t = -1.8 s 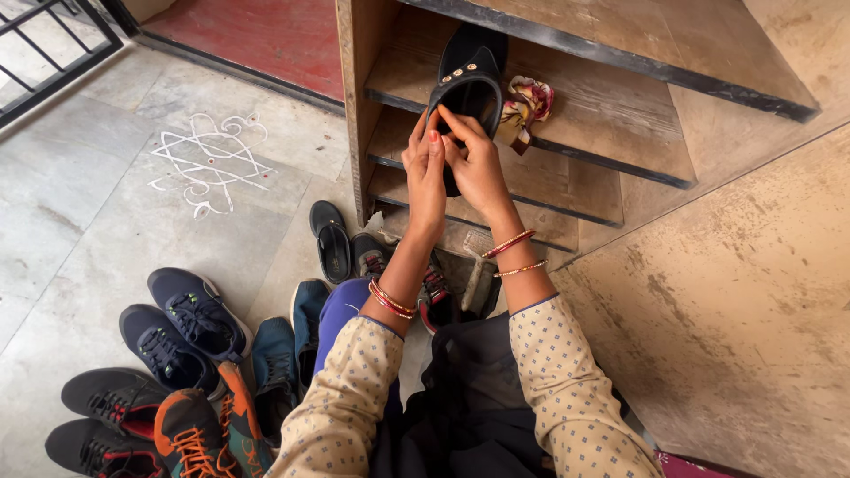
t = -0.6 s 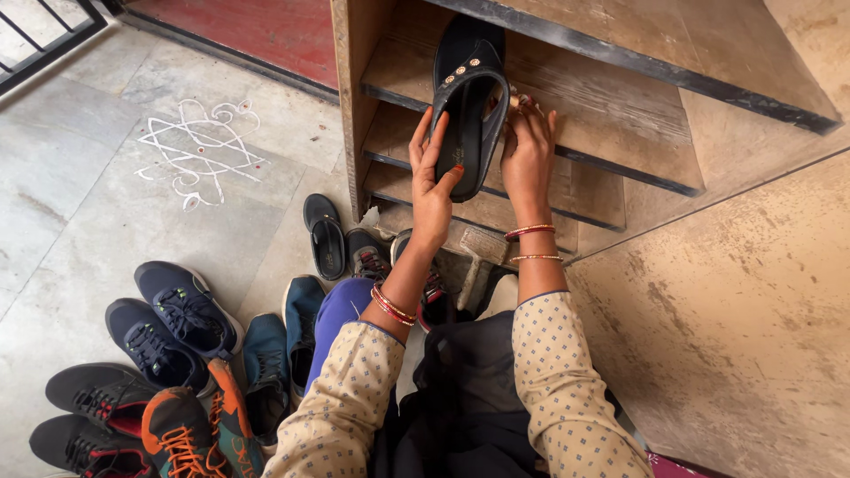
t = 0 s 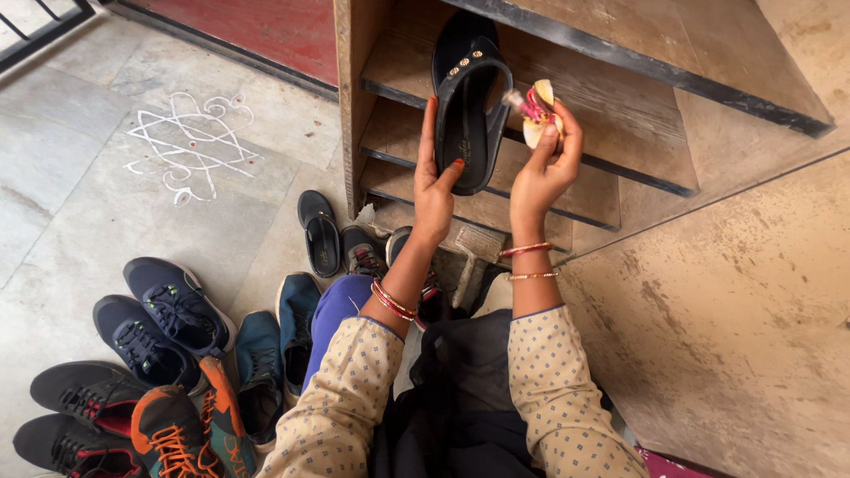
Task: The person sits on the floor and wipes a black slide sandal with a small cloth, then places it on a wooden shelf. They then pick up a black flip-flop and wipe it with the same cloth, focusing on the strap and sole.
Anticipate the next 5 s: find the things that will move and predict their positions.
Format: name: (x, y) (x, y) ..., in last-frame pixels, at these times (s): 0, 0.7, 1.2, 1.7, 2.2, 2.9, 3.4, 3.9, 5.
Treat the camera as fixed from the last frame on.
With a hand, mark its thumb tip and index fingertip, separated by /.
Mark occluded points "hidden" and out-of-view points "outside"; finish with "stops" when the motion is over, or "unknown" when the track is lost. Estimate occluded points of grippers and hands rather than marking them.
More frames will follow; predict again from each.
black thong sandal with gold studs: (470, 96) (450, 115) (496, 108) (506, 107) (496, 96) (489, 97) (502, 104) (494, 100) (496, 95)
small yellow and red cloth: (537, 112) (505, 102) (485, 96) (496, 87) (485, 128) (463, 174) (509, 122) (481, 152) (460, 174)
left hand: (461, 172)/(433, 100) (434, 144)/(464, 141) (463, 152)/(459, 117) (466, 158)/(490, 160) (450, 147)/(482, 152) (434, 141)/(470, 156) (454, 148)/(474, 145) (439, 143)/(474, 150) (447, 153)/(460, 150)
right hand: (548, 125)/(552, 103) (467, 143)/(462, 127) (498, 136)/(501, 110) (507, 124)/(505, 98) (485, 143)/(479, 121) (474, 187)/(469, 185) (510, 140)/(505, 113) (486, 177)/(480, 156) (469, 192)/(464, 184)

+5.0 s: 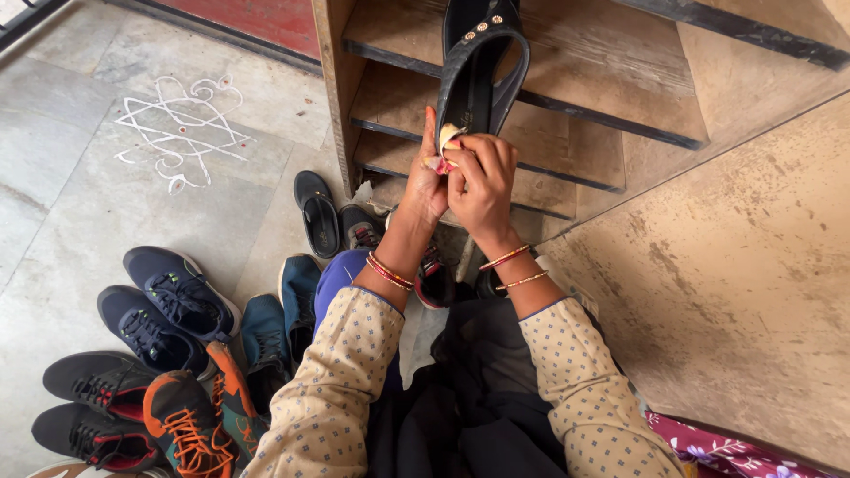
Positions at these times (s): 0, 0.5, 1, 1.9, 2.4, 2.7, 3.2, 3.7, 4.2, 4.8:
black thong sandal with gold studs: (481, 60) (472, 69) (479, 61) (481, 77) (482, 97) (484, 98) (482, 92) (487, 84) (469, 84) (470, 77)
small yellow and red cloth: (446, 146) (465, 165) (456, 145) (489, 86) (504, 79) (504, 81) (523, 81) (535, 67) (497, 59) (513, 52)
left hand: (434, 125)/(447, 122) (422, 108)/(464, 118) (437, 108)/(452, 98) (462, 123)/(458, 99) (461, 122)/(456, 100) (461, 123)/(458, 101) (452, 119)/(452, 96) (473, 127)/(447, 87) (451, 124)/(435, 87) (445, 124)/(434, 92)
right hand: (457, 164)/(450, 156) (473, 166)/(465, 170) (463, 159)/(451, 152) (495, 109)/(479, 99) (517, 106)/(500, 74) (518, 109)/(500, 78) (515, 100)/(503, 66) (524, 91)/(527, 54) (498, 88)/(493, 56) (502, 92)/(509, 45)

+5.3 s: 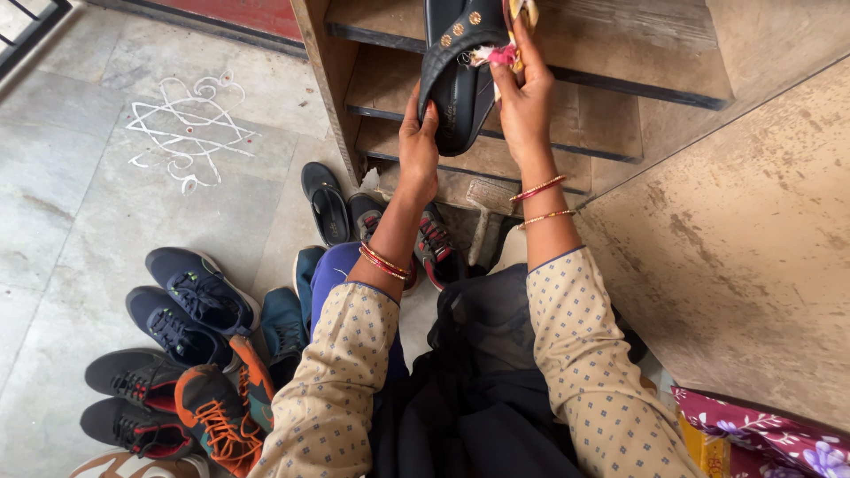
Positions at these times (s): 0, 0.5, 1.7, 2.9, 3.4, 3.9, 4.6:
black thong sandal with gold studs: (461, 50) (450, 41) (460, 42) (473, 43) (441, 36) (438, 32) (476, 41)
small yellow and red cloth: (511, 37) (481, 85) (479, 109) (438, 62) hidden hidden (432, 72)
left hand: (432, 102)/(427, 76) (430, 99)/(439, 85) (437, 93)/(430, 63) (434, 76)/(426, 49) (436, 71)/(422, 38) (418, 67)/(423, 37) (425, 69)/(431, 45)
right hand: (492, 59)/(518, 10) (462, 99)/(491, 60) (437, 147)/(469, 109) (433, 104)/(426, 71) (442, 37)/(446, 10) (430, 56)/(424, 24) (447, 104)/(425, 85)

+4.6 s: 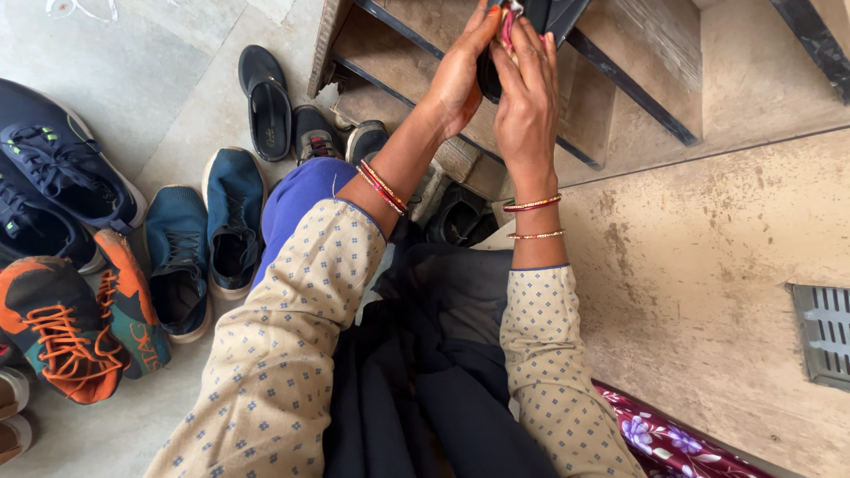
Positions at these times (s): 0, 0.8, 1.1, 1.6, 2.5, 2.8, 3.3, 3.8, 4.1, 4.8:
black thong sandal with gold studs: (545, 13) (538, 14) (536, 10) outside (534, 16) (533, 12) (535, 23) outside outside (514, 5)
small yellow and red cloth: (507, 24) (508, 39) (500, 64) (549, 7) (502, 62) (548, 37) (583, 65) (595, 50) (548, 0) (580, 12)
left hand: (488, 18)/outside (494, 18)/outside (498, 19)/outside (502, 24)/outside (490, 24)/outside (493, 28)/outside (486, 34)/(488, 8) (463, 22)/(462, 6) (452, 17)/(462, 21) (457, 25)/(454, 14)
right hand: (507, 66)/(493, 35) (507, 63)/(504, 50) (500, 83)/(496, 87) (534, 41)/(539, 11) (502, 82)/(503, 84) (544, 60)/(541, 55) (605, 65)/(617, 56) (618, 57)/(630, 39) (562, 23)/(568, 3) (576, 24)/(591, 6)

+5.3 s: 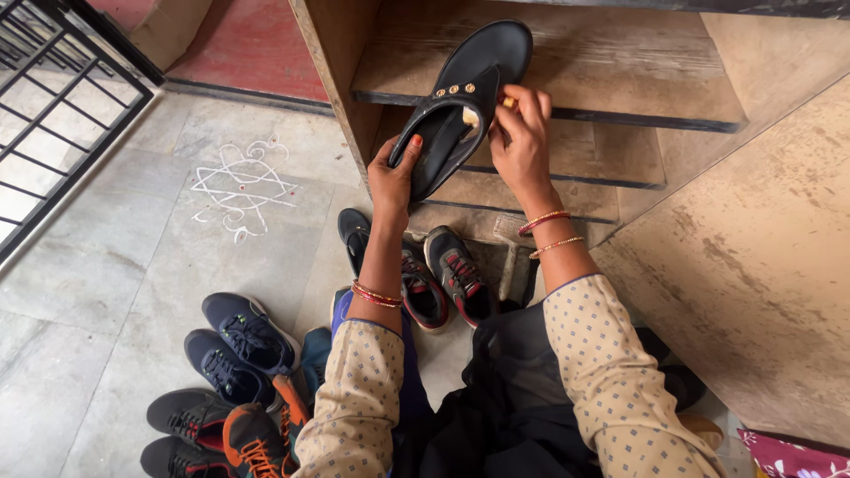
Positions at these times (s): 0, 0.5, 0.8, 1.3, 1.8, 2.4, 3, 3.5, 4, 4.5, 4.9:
black thong sandal with gold studs: (461, 106) (467, 115) (472, 115) (472, 125) (478, 121) (483, 121) (480, 114) (470, 108) (472, 111) (477, 114) (479, 119)
small yellow and red cloth: (494, 109) (530, 64) (534, 49) (481, 84) (535, 54) (558, 55) (533, 81) (491, 139) (489, 132) (552, 67) (499, 57)
left hand: (417, 140)/(415, 134) (426, 146)/(417, 131) (434, 145)/(419, 121) (435, 151)/(423, 116) (435, 151)/(422, 116) (435, 152)/(424, 117) (431, 145)/(418, 119) (426, 141)/(415, 125) (426, 142)/(415, 130) (433, 148)/(420, 123) (435, 151)/(423, 119)
right hand: (495, 119)/(489, 106) (532, 74)/(530, 55) (532, 66)/(532, 42) (487, 93)/(474, 82) (537, 74)/(528, 51) (550, 71)/(558, 46) (531, 88)/(533, 79) (503, 125)/(491, 111) (502, 129)/(495, 118) (557, 74)/(562, 54) (498, 80)/(492, 62)

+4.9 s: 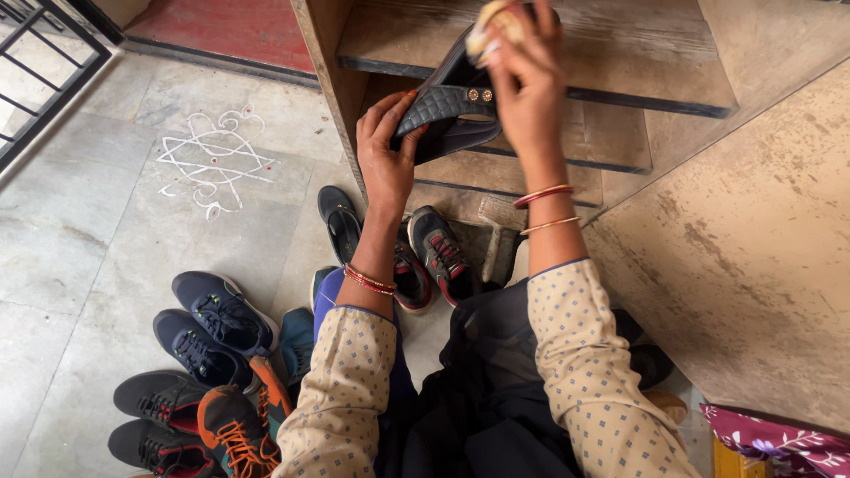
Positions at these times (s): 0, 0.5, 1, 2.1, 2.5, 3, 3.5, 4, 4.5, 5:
black thong sandal with gold studs: (470, 96) (470, 103) (477, 97) (467, 89) (451, 77) (447, 71) (453, 69) (470, 63) (477, 63) (482, 62)
small yellow and red cloth: (493, 29) (480, 40) (551, 43) (527, 59) (490, 62) (474, 84) (490, 148) (503, 160) (503, 96) (478, 55)
left hand: (424, 128)/(411, 94) (422, 137)/(413, 94) (423, 136)/(415, 95) (415, 126)/(405, 107) (422, 123)/(418, 116) (428, 117)/(425, 116) (440, 121)/(429, 112) (426, 114)/(435, 92) (438, 113)/(444, 85) (456, 123)/(452, 94)
right hand: (490, 55)/(485, 35) (492, 55)/(477, 41) (564, 30)/(566, 10) (532, 51)/(538, 45) (499, 66)/(498, 52) (482, 85)/(477, 80) (484, 119)/(481, 110) (496, 124)/(498, 118) (503, 116)/(502, 99) (488, 100)/(470, 75)

